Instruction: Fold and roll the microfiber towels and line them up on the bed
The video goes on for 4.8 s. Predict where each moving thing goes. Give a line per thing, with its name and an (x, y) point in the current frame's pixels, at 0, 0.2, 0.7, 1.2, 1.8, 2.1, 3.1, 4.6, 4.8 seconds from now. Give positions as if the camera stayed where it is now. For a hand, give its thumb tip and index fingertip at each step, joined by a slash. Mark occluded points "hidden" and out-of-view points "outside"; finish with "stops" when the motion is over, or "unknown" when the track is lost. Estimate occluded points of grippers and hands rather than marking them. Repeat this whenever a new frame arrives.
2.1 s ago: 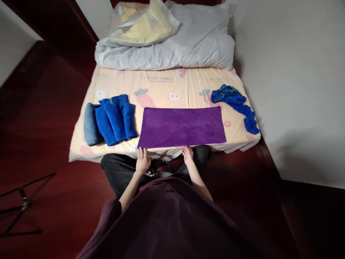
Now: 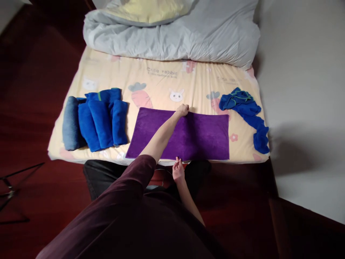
purple microfiber towel: (181, 135) (180, 135) (182, 136) (185, 138) (188, 121) (173, 130) (159, 125) (163, 133) (163, 132)
left hand: (187, 111)/(188, 111) (187, 111)/(188, 110) (188, 107)/(189, 106) (193, 95)/(193, 94) (140, 70)/(138, 60) (104, 69)/(103, 62) (101, 81)/(101, 80) (131, 153)/(129, 151) (131, 153)/(130, 150)
right hand: (180, 160)/(178, 157) (179, 161)/(178, 159) (181, 162)/(180, 164) (197, 167)/(195, 173) (251, 137)/(257, 129) (246, 129)/(252, 121) (212, 106)/(220, 103) (188, 156)/(192, 156) (187, 152)/(191, 153)

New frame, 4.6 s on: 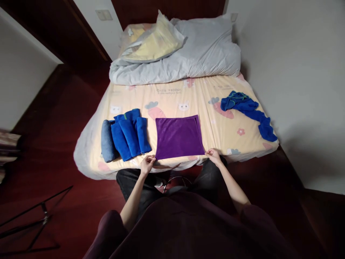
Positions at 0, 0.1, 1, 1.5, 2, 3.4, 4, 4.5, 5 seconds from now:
left hand: (155, 158)/(153, 157) (155, 158)/(154, 155) (171, 120)/(173, 119) (172, 117)/(172, 118) (181, 128)/(180, 122) (169, 136)/(167, 129) (161, 152)/(160, 150) (159, 157)/(158, 155) (161, 160)/(166, 155)
right hand: (204, 153)/(208, 153) (203, 150)/(206, 150) (193, 119)/(193, 120) (196, 116)/(195, 117) (186, 125)/(185, 120) (192, 134)/(193, 127) (202, 146)/(204, 145) (205, 152)/(206, 151) (201, 155)/(196, 150)

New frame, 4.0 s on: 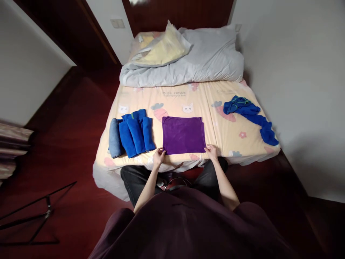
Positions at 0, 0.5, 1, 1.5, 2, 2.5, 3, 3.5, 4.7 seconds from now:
left hand: (164, 151)/(163, 149) (162, 155)/(161, 154) (164, 159)/(169, 155) (166, 150)/(166, 150) (163, 150)/(164, 150) (161, 150)/(162, 152) (161, 150)/(161, 150) (162, 149)/(162, 147) (165, 156)/(170, 152)
right hand: (204, 148)/(206, 146) (207, 153)/(208, 153) (203, 156)/(199, 151) (205, 152)/(201, 149) (205, 149)/(203, 147) (204, 145)/(208, 150) (203, 144)/(209, 149) (205, 145)/(205, 144) (202, 153)/(195, 149)

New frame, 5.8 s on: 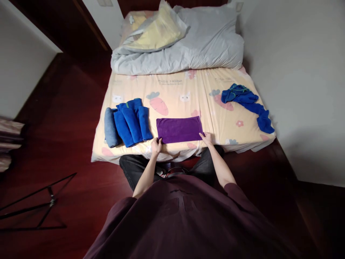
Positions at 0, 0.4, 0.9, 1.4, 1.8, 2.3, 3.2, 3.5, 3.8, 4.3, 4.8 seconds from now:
purple microfiber towel: (180, 129) (180, 130) (180, 130) (180, 128) (180, 132) (180, 133) (181, 134) (180, 134) (179, 132) (182, 138) (181, 137)
left hand: (161, 139)/(160, 141) (160, 139)/(160, 138) (168, 144)/(170, 136) (164, 140)/(170, 135) (163, 144)/(166, 139) (162, 136)/(162, 136) (158, 144)/(157, 139) (165, 146)/(167, 138) (165, 141)/(169, 135) (163, 144)/(163, 140) (161, 136)/(160, 138)
right hand: (199, 132)/(205, 137) (201, 133)/(204, 135) (195, 140)/(193, 135) (201, 137)/(194, 133) (200, 139)/(197, 137) (199, 132)/(201, 134) (210, 137)/(209, 132) (202, 140)/(199, 134) (201, 137)/(195, 131) (202, 140)/(201, 138) (199, 132)/(206, 137)

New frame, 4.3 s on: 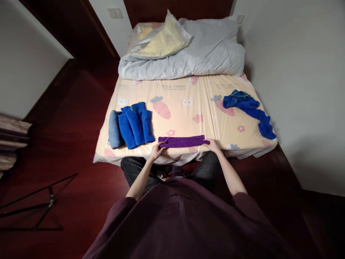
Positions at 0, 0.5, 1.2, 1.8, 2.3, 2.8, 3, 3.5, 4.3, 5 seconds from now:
purple microfiber towel: (183, 142) (183, 141) (182, 140) (180, 140) (181, 139) (179, 126) (174, 120) (154, 116) stops
left hand: (164, 148)/(165, 143) (163, 140)/(162, 141) (173, 143)/(172, 136) (172, 153)/(170, 146) (172, 135)/(172, 139) (174, 116)/(172, 114) (171, 110)/(170, 105) (153, 107)/(152, 102) (148, 109)/(149, 104) (150, 117)/(134, 102)
right hand: (203, 144)/(202, 142) (200, 137)/(207, 142) (197, 139)/(197, 133) (195, 140)/(194, 135) (195, 140)/(194, 135) unknown

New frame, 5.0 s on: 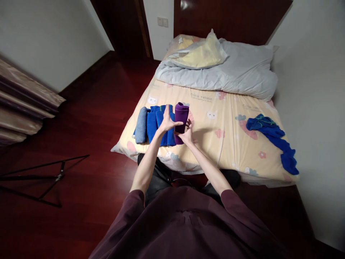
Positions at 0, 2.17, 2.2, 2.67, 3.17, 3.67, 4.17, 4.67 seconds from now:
blue microfiber towel: (281, 145) (240, 156) (234, 158) (220, 167) (207, 166) (206, 166) (206, 176) (185, 167)
left hand: (183, 124)/(171, 107) (204, 154)/(204, 150) (205, 155)/(205, 153) unknown
right hand: (175, 132)/(187, 120) (223, 169)/(221, 170) (223, 169)/(221, 170) (192, 187)/(193, 187) (202, 175)/(204, 173) (200, 178)/(203, 185) (195, 183)/(199, 191) (200, 178)/(203, 194)

